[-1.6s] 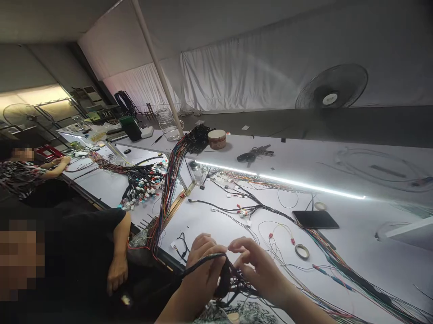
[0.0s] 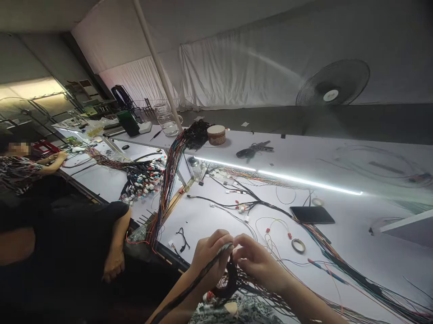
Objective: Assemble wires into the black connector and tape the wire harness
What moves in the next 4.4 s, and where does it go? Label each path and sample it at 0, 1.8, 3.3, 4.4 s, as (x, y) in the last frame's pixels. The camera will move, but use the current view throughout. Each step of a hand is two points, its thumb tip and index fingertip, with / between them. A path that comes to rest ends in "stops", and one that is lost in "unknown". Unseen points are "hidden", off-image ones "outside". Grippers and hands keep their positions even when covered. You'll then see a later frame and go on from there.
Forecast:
multicolored wire harness with taped branches: (231, 265) (244, 273) (238, 269) (233, 276)
large black tape roll: (226, 281) hidden hidden (335, 287)
left hand: (228, 245)/(235, 244) (253, 260)/(258, 261) (238, 265)/(239, 262) (235, 266)/(237, 259)

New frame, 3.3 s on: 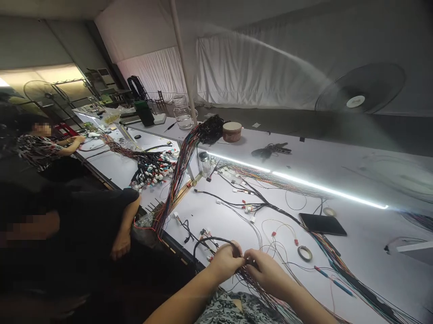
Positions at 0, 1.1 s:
multicolored wire harness with taped branches: (242, 265) (236, 272)
right hand: (250, 267)/(245, 264) (296, 274)/(285, 256)

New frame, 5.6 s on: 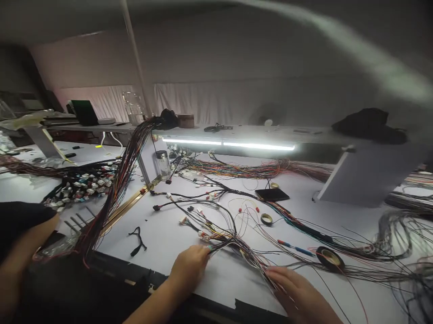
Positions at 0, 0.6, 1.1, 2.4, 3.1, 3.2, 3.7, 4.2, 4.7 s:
multicolored wire harness with taped branches: (238, 245) (231, 257) (233, 252) (231, 258) (231, 257) (231, 257) (234, 261) (230, 263) (226, 264)
left hand: (208, 257)/(213, 255) (201, 261)/(205, 251) (204, 238)/(206, 245) (204, 242)/(205, 243) (210, 226)/(206, 233) (209, 222)/(204, 234) (205, 223)/(202, 233) (199, 227)/(196, 239) (197, 228)/(195, 239)

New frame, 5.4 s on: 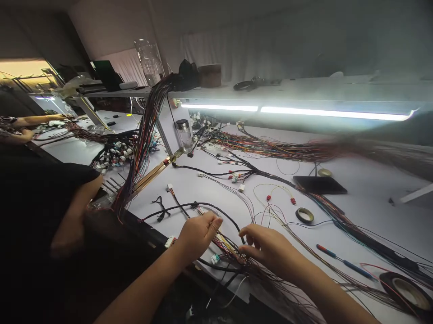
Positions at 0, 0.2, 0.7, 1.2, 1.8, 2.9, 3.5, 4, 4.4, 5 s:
multicolored wire harness with taped branches: (238, 259) (237, 262) (240, 259) (246, 254) (251, 255) (248, 254) stops
left hand: (219, 219)/(214, 232) (228, 221)/(223, 232) (234, 212)/(229, 213) (236, 252)/(243, 256) (248, 246)/(244, 251) (244, 236)/(243, 240) (239, 247)/(238, 252) (238, 264)/(237, 263) (228, 238)/(224, 235) (240, 247)/(241, 252)
right hand: (243, 248)/(239, 237) (228, 247)/(221, 237) (227, 227)/(229, 241) (246, 212)/(241, 217) (249, 212)/(244, 217) (245, 215)/(246, 225) (248, 211)/(247, 223) stops

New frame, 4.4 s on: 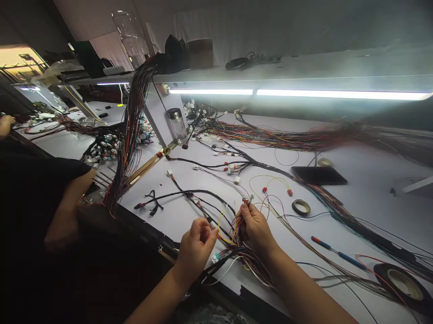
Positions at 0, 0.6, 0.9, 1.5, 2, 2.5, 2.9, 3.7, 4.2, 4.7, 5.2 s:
multicolored wire harness with taped branches: (239, 248) (239, 248) (240, 249) (241, 250) (242, 248) (245, 246) (244, 247) (211, 261) (210, 258) (214, 258) (220, 255)
left hand: (220, 232)/(216, 229) (232, 241)/(232, 245) (229, 245)/(232, 240) (224, 236)/(224, 245) (228, 221)/(222, 219) (224, 250)/(229, 256) (205, 307)/(228, 301) (192, 208)/(195, 224) (199, 226)/(203, 216) (204, 226)/(203, 208) (198, 211)/(200, 218)
right hand: (242, 205)/(240, 217) (241, 205)/(240, 216) (243, 204)/(241, 216) (247, 203)/(243, 214) (247, 205)/(243, 216) (250, 200)/(244, 213) (247, 200)/(242, 211) (198, 230)/(199, 242) (202, 223)/(199, 230) (207, 224)/(201, 219) (212, 225)/(206, 224)

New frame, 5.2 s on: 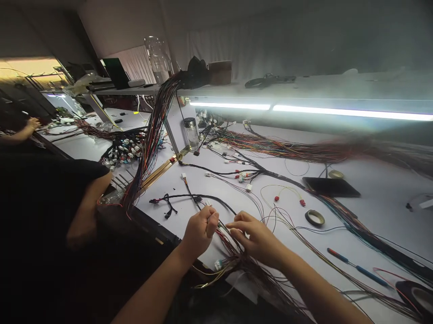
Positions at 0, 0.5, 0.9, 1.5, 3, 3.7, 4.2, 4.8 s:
multicolored wire harness with taped branches: (240, 258) (234, 254) (232, 256) (234, 258) (230, 257) (231, 258) (230, 258) (241, 259)
left hand: (218, 214)/(218, 222) (210, 205)/(208, 214) (205, 205)/(207, 220) (213, 211)/(212, 222) (211, 207)/(214, 216) (222, 230)/(229, 235) (232, 238)/(235, 240) (233, 237)/(230, 238)
right hand: (230, 228)/(223, 228) (224, 237)/(223, 249) (232, 247)/(230, 258) (233, 246)/(232, 257) (225, 241)/(228, 253) (225, 242)/(229, 252) (226, 242)/(224, 248) (422, 284)/(395, 270)

